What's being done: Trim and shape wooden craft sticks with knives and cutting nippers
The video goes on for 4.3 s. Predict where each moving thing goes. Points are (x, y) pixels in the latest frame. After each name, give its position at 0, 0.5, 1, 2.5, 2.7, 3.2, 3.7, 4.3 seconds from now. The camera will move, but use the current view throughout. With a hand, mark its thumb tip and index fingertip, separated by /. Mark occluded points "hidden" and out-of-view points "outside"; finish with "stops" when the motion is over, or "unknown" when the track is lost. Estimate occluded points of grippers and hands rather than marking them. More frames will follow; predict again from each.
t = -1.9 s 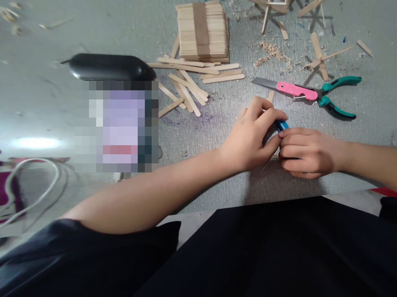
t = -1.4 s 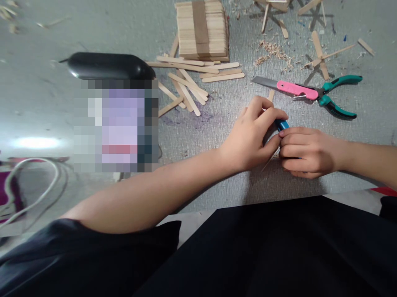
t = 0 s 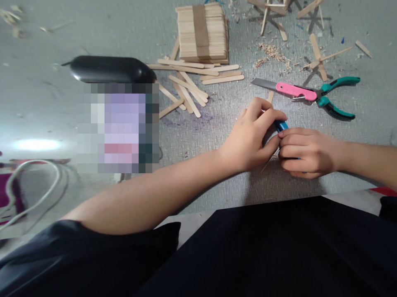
wooden craft stick: (270, 97) (270, 97) (270, 97) (271, 98) (271, 97) (271, 98) (271, 98) (273, 113)
left hand: (274, 134)/(284, 121) (274, 134)/(285, 122) (275, 133)/(285, 121) (275, 133)/(284, 122) (274, 133)/(284, 121) (275, 133)/(284, 121) (273, 133)/(283, 112) (270, 126)/(269, 110)
right hand: (283, 167)/(287, 167) (283, 167)/(286, 167) (283, 167)/(287, 166) (283, 168)/(286, 166) (283, 167)/(287, 167) (283, 168)/(287, 167) (282, 167)/(289, 168) (304, 165)/(291, 177)

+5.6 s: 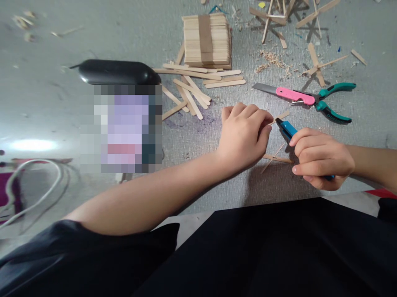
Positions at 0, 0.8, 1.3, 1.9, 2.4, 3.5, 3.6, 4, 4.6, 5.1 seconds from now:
blue utility knife: (290, 132) (293, 131) (293, 131) (304, 136) (307, 133) (306, 136) (306, 136) (306, 135) (304, 122) (313, 68)
wooden craft stick: (277, 118) (273, 118) (274, 120) (273, 117) (273, 112) (267, 97) (267, 97) (270, 98) (271, 99) (261, 91)
left hand: (266, 125)/(269, 124) (263, 122)/(265, 122) (264, 121)/(265, 124) (262, 123)/(265, 124) (259, 116)/(267, 116) (266, 107)/(266, 116) (267, 108)/(267, 116) (270, 109)/(267, 118) (271, 108)/(268, 118) (261, 102)/(263, 111)
right hand: (305, 175)/(297, 180) (305, 164)/(297, 171) (302, 170)/(296, 175) (310, 158)/(301, 153) (311, 144)/(300, 127) (306, 151)/(296, 138) (306, 152)/(296, 139) (307, 154)/(295, 140) (306, 126)/(297, 118) (308, 118)/(313, 90)

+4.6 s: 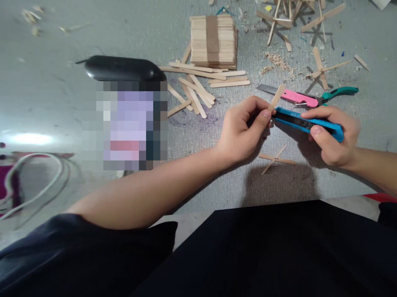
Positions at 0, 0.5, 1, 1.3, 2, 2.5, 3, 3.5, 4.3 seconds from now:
blue utility knife: (307, 124) (318, 72) (329, 103) (325, 108) (310, 120) (305, 122) (302, 126) (298, 128) (292, 134)
wooden craft stick: (275, 101) (266, 93) (268, 97) (268, 98) (274, 103) (276, 104) (277, 106) (283, 113) (289, 123)
left hand: (275, 110)/(271, 120) (265, 103)/(267, 112) (265, 105)/(264, 114) (271, 111)/(263, 117) (277, 116)/(267, 120) (280, 116)/(268, 120) (278, 114)/(270, 121) (280, 121)/(273, 128) (273, 138)/(279, 136)
right hand: (309, 128)/(300, 120) (311, 120)/(316, 93) (315, 127)/(319, 110) (309, 128)/(305, 119) (297, 130)/(299, 124) (293, 132)/(297, 127) (293, 135)/(294, 130) (291, 138)/(292, 132) (288, 143)/(282, 134)

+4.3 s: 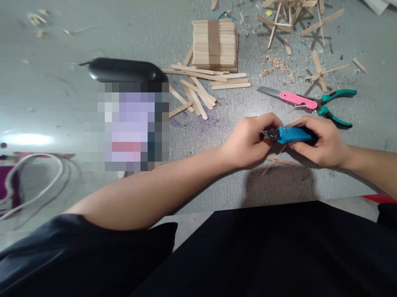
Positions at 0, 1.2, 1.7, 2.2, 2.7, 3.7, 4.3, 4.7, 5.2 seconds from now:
blue utility knife: (292, 135) (287, 140) stops
left hand: (273, 139)/(279, 138) (280, 145)/(278, 141) (282, 146)/(277, 142) (283, 146)/(277, 142) (282, 146)/(277, 142) stops
right hand: (288, 145)/(282, 136) (284, 148)/(283, 144) (284, 148)/(287, 147) (284, 147)/(287, 145) (285, 148)/(286, 146) (285, 149)/(283, 145) stops

